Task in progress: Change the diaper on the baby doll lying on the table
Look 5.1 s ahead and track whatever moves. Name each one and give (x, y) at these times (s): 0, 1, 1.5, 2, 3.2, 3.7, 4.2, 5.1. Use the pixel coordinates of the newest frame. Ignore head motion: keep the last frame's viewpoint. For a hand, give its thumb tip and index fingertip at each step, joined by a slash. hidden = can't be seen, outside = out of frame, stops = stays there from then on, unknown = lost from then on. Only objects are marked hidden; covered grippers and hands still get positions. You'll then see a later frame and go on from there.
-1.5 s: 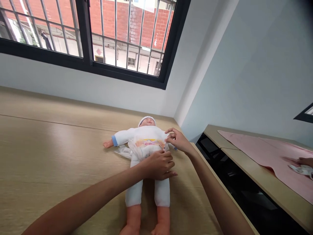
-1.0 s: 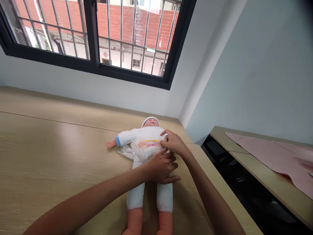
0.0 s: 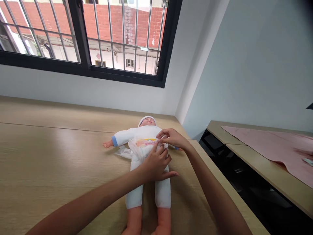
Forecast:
white diaper with colorful waistband: (146, 149) (148, 149) (147, 150) (150, 146) (155, 147) (153, 148) (147, 152) (148, 153)
left hand: (179, 176)/(169, 158) (125, 150)/(126, 148) (124, 157)/(123, 151) (126, 150)/(130, 146) (122, 149)/(124, 149) (127, 146)/(129, 147) (138, 141)/(139, 143) (146, 143)/(143, 142)
right hand: (159, 140)/(157, 138) (158, 136)/(160, 137) (155, 136)/(156, 139) (128, 160)/(126, 151) (137, 154)/(135, 140) (130, 160)/(130, 155) (150, 148)/(148, 142) (149, 150)/(146, 142)

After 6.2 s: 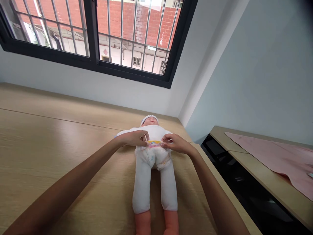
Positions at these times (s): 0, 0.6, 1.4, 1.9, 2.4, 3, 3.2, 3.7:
left hand: (150, 147)/(146, 143) (151, 143)/(145, 142) (149, 144)/(138, 143) (152, 140)/(148, 141) (155, 143)/(146, 145) (153, 144)/(153, 141) (154, 145)/(153, 145) (154, 141)/(155, 143)
right hand: (161, 144)/(164, 145) (160, 142)/(168, 146) (165, 143)/(169, 149) (160, 140)/(160, 140) (157, 141)/(155, 138) (158, 144)/(156, 142) (157, 147)/(156, 147) (159, 141)/(158, 142)

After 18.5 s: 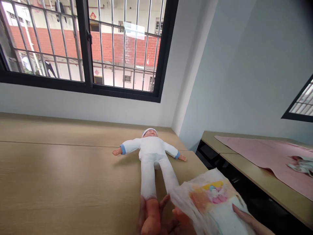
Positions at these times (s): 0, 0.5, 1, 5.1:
left hand: (147, 197)/(171, 198) (148, 200)/(166, 202) (143, 187)/(161, 197) unknown

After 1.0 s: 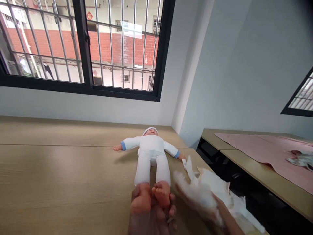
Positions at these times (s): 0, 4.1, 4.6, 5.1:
white diaper with colorful waistband: hidden (159, 178) (159, 178) (159, 194)

